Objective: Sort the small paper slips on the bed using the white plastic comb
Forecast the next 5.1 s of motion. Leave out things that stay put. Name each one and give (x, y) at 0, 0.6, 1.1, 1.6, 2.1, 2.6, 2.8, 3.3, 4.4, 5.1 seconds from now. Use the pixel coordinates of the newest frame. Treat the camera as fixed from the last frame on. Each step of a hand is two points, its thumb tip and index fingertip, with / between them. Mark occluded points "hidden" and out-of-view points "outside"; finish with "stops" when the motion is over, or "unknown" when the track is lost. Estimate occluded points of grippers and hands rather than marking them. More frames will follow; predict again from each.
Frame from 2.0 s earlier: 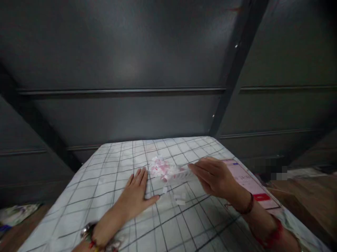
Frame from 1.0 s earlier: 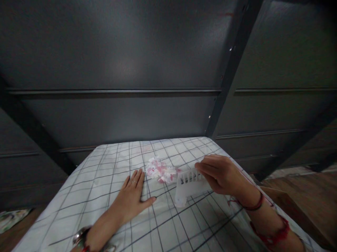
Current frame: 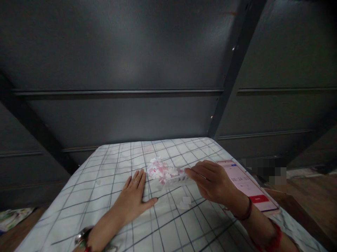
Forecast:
white plastic comb: (180, 178) (178, 171) (182, 178) (189, 175) (188, 177) (187, 179) (183, 182) (180, 179) (178, 172) (185, 190)
right hand: (198, 174)/(185, 174) (198, 173)/(184, 173) (202, 172)/(188, 173) (207, 168)/(194, 169) (206, 169)/(194, 169) (203, 171)/(193, 172) (201, 174)/(190, 174) (199, 174)/(187, 175) (196, 173)/(184, 173) (200, 179)/(190, 180)

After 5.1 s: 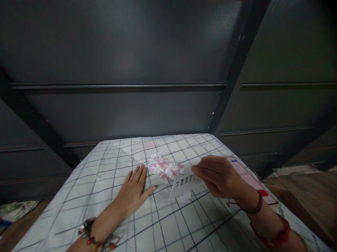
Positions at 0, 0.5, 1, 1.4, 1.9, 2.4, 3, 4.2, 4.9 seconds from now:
white plastic comb: (186, 183) (179, 183) (185, 175) (187, 177) (181, 171) (180, 173) (190, 178) (189, 164) (189, 161)
left hand: (154, 187)/(148, 169) (151, 181)/(145, 168) (151, 182)/(145, 168) stops
right hand: (202, 173)/(191, 174) (199, 173)/(190, 174) (202, 167)/(191, 168) (202, 168)/(193, 168) (200, 167)/(188, 167) (197, 168)/(187, 169) (203, 167)/(196, 169) (204, 157)/(198, 160) (205, 159)/(198, 163)

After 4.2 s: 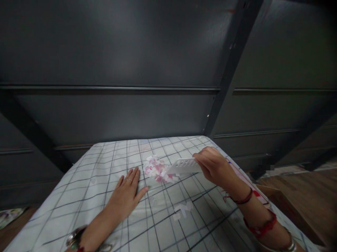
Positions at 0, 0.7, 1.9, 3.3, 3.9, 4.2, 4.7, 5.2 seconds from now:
white plastic comb: (184, 167) (184, 164) (176, 172) (174, 181) (168, 183) (168, 189) (168, 182) (167, 186)
right hand: (198, 160)/(193, 163) (199, 162)/(192, 166) (197, 171)/(184, 175) (195, 171)/(184, 175) (192, 171)/(180, 175) (190, 175)/(180, 180) stops

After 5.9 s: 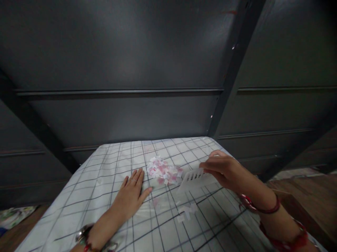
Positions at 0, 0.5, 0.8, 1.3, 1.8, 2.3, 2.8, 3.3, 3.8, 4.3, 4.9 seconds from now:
white plastic comb: (193, 179) (188, 175) (180, 180) (195, 183) (197, 173) (196, 171) (192, 175) (198, 178) (194, 178) (193, 176) (190, 179)
right hand: (205, 167)/(203, 177) (203, 164)/(194, 169) (199, 173)/(188, 177) (209, 167)/(201, 177) (210, 161)/(204, 169) (209, 162)/(204, 169) (208, 164)/(202, 174) (209, 165)/(206, 173) (206, 166)/(203, 175) (206, 164)/(200, 172) (205, 167)/(202, 176)

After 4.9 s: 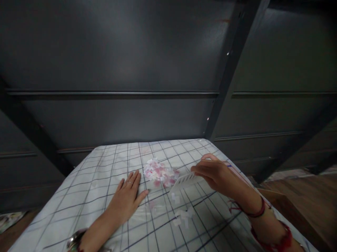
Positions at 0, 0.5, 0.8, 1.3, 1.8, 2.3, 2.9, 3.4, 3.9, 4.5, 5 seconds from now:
white plastic comb: (186, 182) (183, 178) (184, 176) (183, 180) (189, 175) (187, 182) (187, 178) (189, 179) (184, 182) (191, 177) (193, 182)
right hand: (201, 169)/(198, 179) (198, 168)/(191, 174) (201, 167)/(191, 171) (198, 170)/(190, 175) (202, 166)/(195, 172) (200, 169)/(194, 174) (201, 168)/(191, 172) (201, 168)/(196, 175) (198, 171)/(193, 178) (203, 168)/(197, 173) (203, 169)/(201, 177)

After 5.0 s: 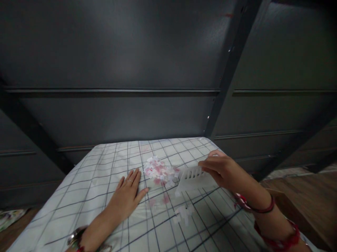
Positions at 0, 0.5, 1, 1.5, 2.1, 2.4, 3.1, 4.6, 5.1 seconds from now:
white plastic comb: (194, 180) (190, 174) (193, 179) (193, 180) (189, 180) (187, 179) (189, 181) (170, 177) (177, 179)
right hand: (204, 167)/(201, 175) (204, 165)/(199, 171) (203, 167)/(201, 175) (203, 167)/(201, 175) (201, 168)/(199, 176) (198, 169)/(195, 175) (199, 170)/(195, 175) (190, 173)/(179, 174) (194, 172)/(183, 172)

